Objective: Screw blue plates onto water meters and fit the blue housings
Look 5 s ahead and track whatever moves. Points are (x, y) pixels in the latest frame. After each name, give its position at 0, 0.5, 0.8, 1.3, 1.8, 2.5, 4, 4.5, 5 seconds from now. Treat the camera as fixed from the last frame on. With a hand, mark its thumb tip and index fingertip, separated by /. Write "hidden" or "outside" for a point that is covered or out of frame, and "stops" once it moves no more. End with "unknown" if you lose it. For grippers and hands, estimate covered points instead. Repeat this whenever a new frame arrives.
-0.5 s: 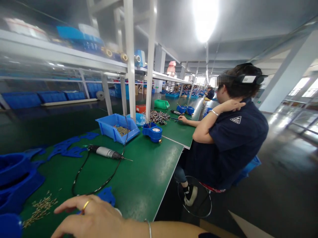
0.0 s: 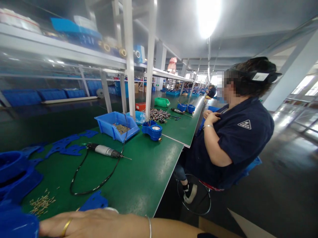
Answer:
blue plastic meter housing: (17, 222) outside outside outside outside outside outside outside outside
right hand: outside outside outside outside outside outside (63, 209)/(48, 218) unknown

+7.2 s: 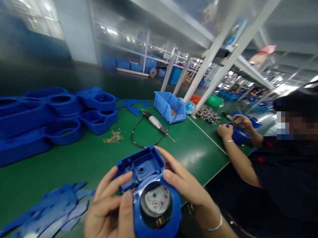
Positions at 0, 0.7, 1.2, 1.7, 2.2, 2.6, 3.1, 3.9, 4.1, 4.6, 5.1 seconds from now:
blue plastic meter housing: (149, 188) (153, 183) (147, 187) (151, 182) (150, 185) (150, 182) (152, 189) (160, 183) (173, 176) (199, 142) (193, 126)
water meter with blue plate attached: (157, 200) (160, 194) (157, 196) (158, 192) (157, 194) (157, 194) (158, 204) (166, 201) (179, 195) (202, 151) hidden
left hand: (126, 194)/(127, 205) (133, 176)/(134, 183) (139, 192)/(111, 174) (145, 180)/(125, 161) (145, 175)/(128, 159) (147, 177)/(128, 158) (149, 183)/(132, 159) (156, 178)/(139, 157) (164, 169)/(154, 154) outside (53, 236)/(35, 213)
right hand: (158, 170)/(154, 148) (161, 167)/(154, 150) (160, 167)/(156, 152) (160, 165)/(157, 149) (160, 167)/(157, 153) (160, 167)/(157, 151) (165, 173)/(162, 155) outside/(154, 203) (171, 207)/(170, 185) (198, 149)/(200, 140) (188, 133)/(194, 120)

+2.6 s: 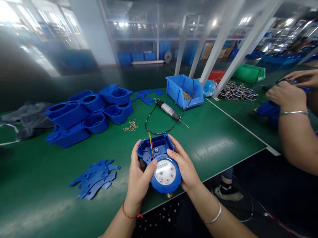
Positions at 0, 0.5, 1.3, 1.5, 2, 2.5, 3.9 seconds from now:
blue plastic meter housing: (160, 163) (163, 176) (169, 170) (184, 166) (219, 129) (208, 110) hidden
water meter with blue plate attached: (165, 173) (166, 184) (173, 182) (188, 181) (223, 138) hidden hidden
left hand: (155, 158)/(141, 142) (157, 163)/(144, 143) (163, 159)/(150, 141) (172, 152)/(164, 139) (107, 207)/(118, 200) (101, 189)/(89, 174) outside
right hand: (168, 150)/(168, 136) (171, 156)/(172, 140) (163, 205)/(160, 179) (181, 185)/(177, 166) (217, 134)/(221, 124) (204, 117)/(212, 101) (115, 165)/(113, 158)

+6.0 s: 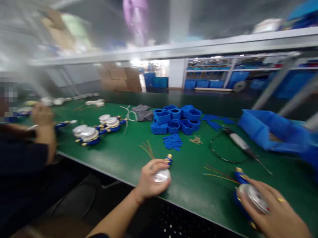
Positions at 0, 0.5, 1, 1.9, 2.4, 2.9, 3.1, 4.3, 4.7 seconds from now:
white-dial water meter with wires: (161, 174) (176, 174) (189, 174) (185, 176) (184, 176) (184, 177) (184, 177) (182, 176) (191, 182)
flat blue plastic plate: hidden hidden hidden hidden (177, 141) (177, 141) (175, 141) (294, 176) (249, 170)

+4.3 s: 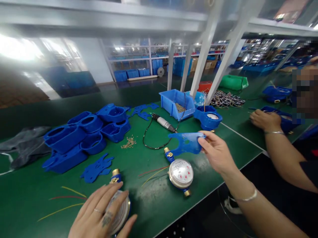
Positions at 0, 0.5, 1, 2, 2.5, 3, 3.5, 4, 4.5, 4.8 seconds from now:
white-dial water meter with wires: (115, 208) (128, 205) (143, 201) stops
flat blue plastic plate: (187, 143) (168, 152) (170, 152) (170, 155) stops
corded electric screwdriver: (164, 123) (164, 123) (164, 123) (164, 123) (164, 123) (164, 123) (162, 121) (167, 108) (173, 101) (158, 109)
right hand: (198, 140)/(195, 136) (175, 146)/(174, 145) (175, 150)/(174, 151) (174, 152)/(175, 152) (190, 150)/(190, 150) (192, 148)/(191, 148) (165, 123)/(167, 118) (163, 113)/(167, 106) (165, 100)/(164, 94) (150, 107)/(150, 103)

